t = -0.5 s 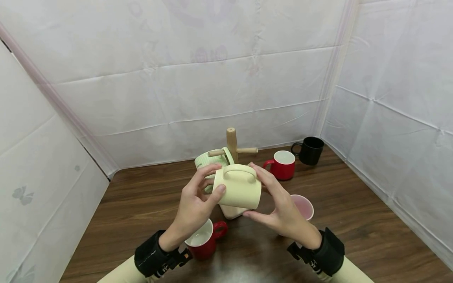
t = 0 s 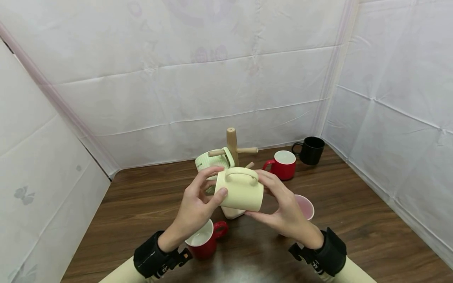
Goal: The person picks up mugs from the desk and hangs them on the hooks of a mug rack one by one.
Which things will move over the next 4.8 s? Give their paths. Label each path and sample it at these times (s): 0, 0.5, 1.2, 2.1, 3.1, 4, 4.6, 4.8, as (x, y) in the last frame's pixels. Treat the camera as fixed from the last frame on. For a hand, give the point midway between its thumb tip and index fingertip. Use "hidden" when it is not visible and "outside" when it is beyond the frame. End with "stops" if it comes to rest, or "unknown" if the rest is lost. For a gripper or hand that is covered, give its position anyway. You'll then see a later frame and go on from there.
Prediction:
pale yellow mug: (241, 192) (243, 196) (243, 203) (242, 208) (242, 211) (242, 209) (241, 207) (240, 205)
left hand: (219, 181) (221, 196) (220, 208) (223, 214) (222, 215) (222, 211) stops
right hand: (245, 196) (250, 200) (251, 206) (248, 209) (247, 210) (246, 209) (244, 205) (243, 204)

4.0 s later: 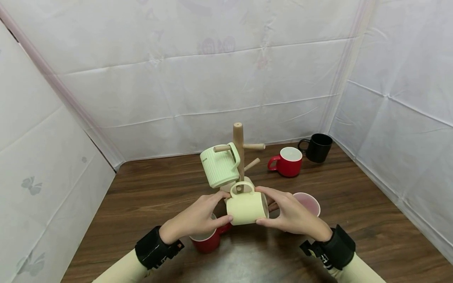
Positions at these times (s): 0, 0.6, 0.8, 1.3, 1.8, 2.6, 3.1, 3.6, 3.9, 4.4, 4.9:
pale yellow mug: (247, 207) (246, 204) (245, 202) (245, 199) (244, 197) stops
left hand: (226, 208) (227, 206) (226, 204) (228, 198) (228, 197) (226, 197) (225, 198) (223, 198) (223, 198) (221, 199) (207, 190)
right hand: (251, 206) (249, 203) (248, 201) (246, 198) (246, 196) (245, 195) (245, 196) (245, 195) (245, 196) (247, 197) (258, 187)

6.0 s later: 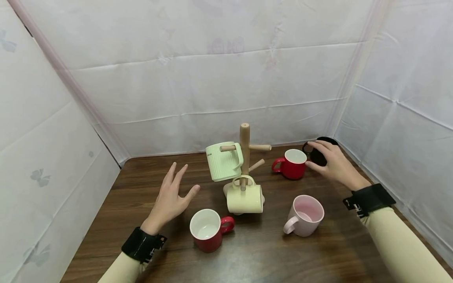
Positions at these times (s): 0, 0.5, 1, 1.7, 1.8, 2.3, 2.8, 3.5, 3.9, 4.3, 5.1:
black mug: (321, 152) (321, 151) (321, 151) (320, 152) (320, 152) (319, 153) (318, 152) (318, 152) (319, 152) (322, 154) (323, 139)
right hand: (303, 155) (313, 147) (313, 145) (312, 144) (311, 145) (312, 147) (312, 147) (313, 148) (313, 147) (316, 149) (321, 136)

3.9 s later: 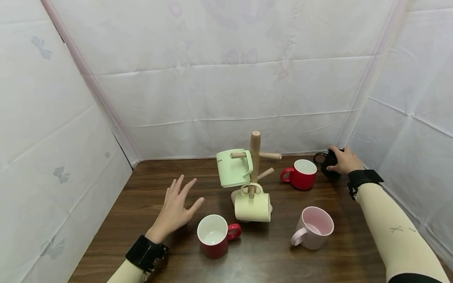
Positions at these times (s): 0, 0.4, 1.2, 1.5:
black mug: (329, 162) (333, 164) (334, 149) (334, 147)
left hand: (193, 191) (192, 188) (193, 181) (194, 179)
right hand: (323, 157) (327, 159) (332, 146) (331, 144)

